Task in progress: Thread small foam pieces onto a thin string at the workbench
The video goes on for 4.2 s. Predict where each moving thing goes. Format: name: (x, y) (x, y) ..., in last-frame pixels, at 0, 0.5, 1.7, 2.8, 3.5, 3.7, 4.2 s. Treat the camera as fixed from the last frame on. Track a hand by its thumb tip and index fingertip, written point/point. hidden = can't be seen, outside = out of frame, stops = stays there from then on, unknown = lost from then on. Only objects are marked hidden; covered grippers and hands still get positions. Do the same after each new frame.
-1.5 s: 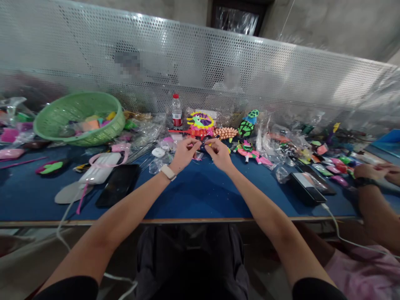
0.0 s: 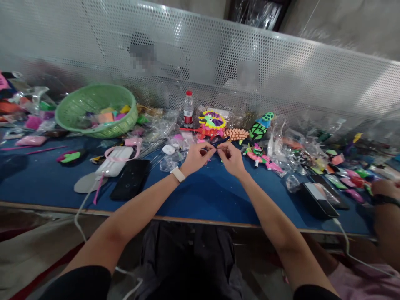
curved thin wire string: (216, 158) (212, 166) (220, 163) (218, 165) stops
left hand: (217, 148)/(214, 152) (216, 151)/(215, 155) (157, 145)/(159, 144) (157, 143)/(157, 141) (159, 146)/(158, 144) (158, 145)/(158, 143) (156, 144)/(157, 141)

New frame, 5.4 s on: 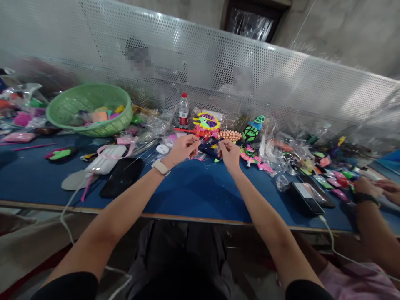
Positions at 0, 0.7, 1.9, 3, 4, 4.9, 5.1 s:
curved thin wire string: (211, 164) (220, 161) (216, 161) (214, 159) (199, 173) (200, 166) (201, 168)
straight thin wire: (209, 144) (217, 143) (204, 172) (205, 171) (210, 180) hidden hidden
left hand: (200, 142)/(199, 146) (208, 152)/(209, 150) (213, 156)/(213, 157) (206, 139)/(203, 134) (207, 139)/(209, 144) (202, 137)/(202, 140) (204, 139)/(204, 142)
right hand: (218, 141)/(218, 145) (228, 135)/(226, 140) (218, 140)/(218, 143) (220, 139)/(221, 140) (205, 152)/(204, 146) (200, 136)/(203, 141) (205, 138)/(203, 140)

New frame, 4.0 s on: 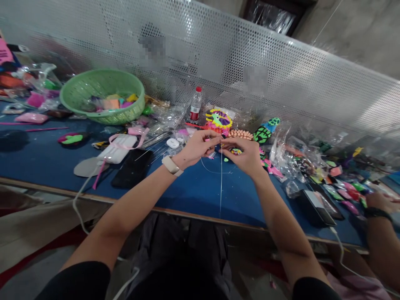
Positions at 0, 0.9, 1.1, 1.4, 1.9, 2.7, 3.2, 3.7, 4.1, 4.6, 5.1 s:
curved thin wire string: (210, 171) (212, 164) (213, 166) (214, 171) (213, 170) (213, 169) (213, 166) stops
straight thin wire: (221, 179) hidden hidden hidden (206, 91) hidden hidden hidden hidden hidden hidden
left hand: (221, 137)/(222, 142) (216, 134)/(216, 137) (218, 136)/(218, 139) (218, 137)/(216, 142) (219, 136)/(220, 139) stops
right hand: (219, 150)/(218, 144) (216, 133)/(218, 139) (220, 136)/(217, 137) (219, 139)/(214, 141) (218, 136)/(216, 135) (218, 136)/(217, 135) (219, 135)/(218, 135) (218, 136)/(219, 140) (217, 136)/(217, 140) (217, 136)/(216, 136) (219, 137)/(217, 136)

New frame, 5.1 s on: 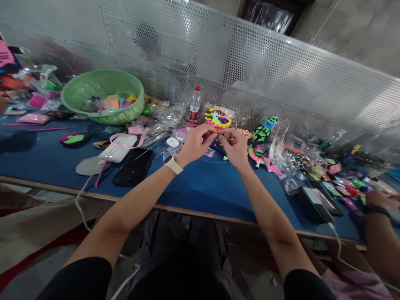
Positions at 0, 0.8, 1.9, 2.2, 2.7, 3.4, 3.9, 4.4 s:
straight thin wire: hidden hidden (197, 97) (193, 82) (198, 103) (203, 107) (203, 101) hidden
left hand: (216, 134)/(216, 136) (219, 132)/(217, 137) (217, 133)/(216, 137) (216, 134)/(214, 139) (217, 130)/(209, 140) stops
right hand: (218, 135)/(216, 134) (217, 134)/(218, 138) (218, 133)/(217, 143) (215, 135)/(216, 140) (216, 138)/(211, 136) (215, 137)/(214, 141) (215, 135)/(217, 145) (216, 134)/(215, 137)

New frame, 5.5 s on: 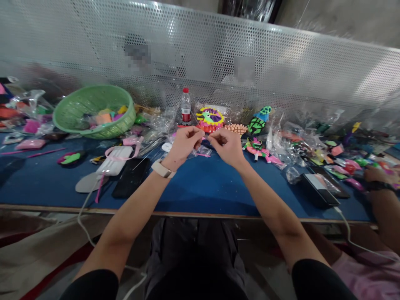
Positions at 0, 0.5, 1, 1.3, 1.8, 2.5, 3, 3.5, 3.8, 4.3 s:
curved thin wire string: (203, 156) (205, 163) (203, 158) (207, 152) (212, 148) (218, 146) (215, 156) (215, 150) (217, 149) (217, 153)
left hand: (207, 130)/(201, 139) (205, 135)/(209, 134) (202, 138)/(209, 136) (209, 137)/(212, 136) (209, 138)/(208, 129) (206, 144)/(210, 143) (219, 164)/(221, 163) (207, 144)/(204, 140) (200, 132)/(199, 137) (209, 145)/(206, 155)
right hand: (205, 137)/(209, 142) (207, 135)/(208, 140) (208, 138)/(207, 147) (210, 140)/(208, 144) (219, 132)/(214, 138) (234, 123)/(233, 128) (215, 135)/(216, 139) (225, 127)/(225, 132) (229, 125)/(229, 130) (224, 128)/(221, 131)

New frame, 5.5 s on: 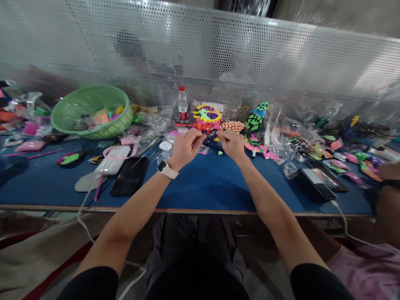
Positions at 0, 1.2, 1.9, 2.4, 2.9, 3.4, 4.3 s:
curved thin wire string: (211, 143) (211, 140) (213, 142) (211, 140) (205, 140) (205, 140) (202, 146)
left hand: (208, 137)/(200, 143) (197, 137)/(202, 133) (215, 144)/(218, 140) (207, 139)/(205, 141) (200, 135)/(198, 136) (199, 137)/(202, 139) (200, 144)/(199, 148)
right hand: (215, 135)/(215, 137) (221, 124)/(216, 132) (215, 133)/(210, 134) (215, 133)/(211, 136) (207, 138)/(208, 146) (205, 138)/(210, 151) (204, 146)/(201, 150)

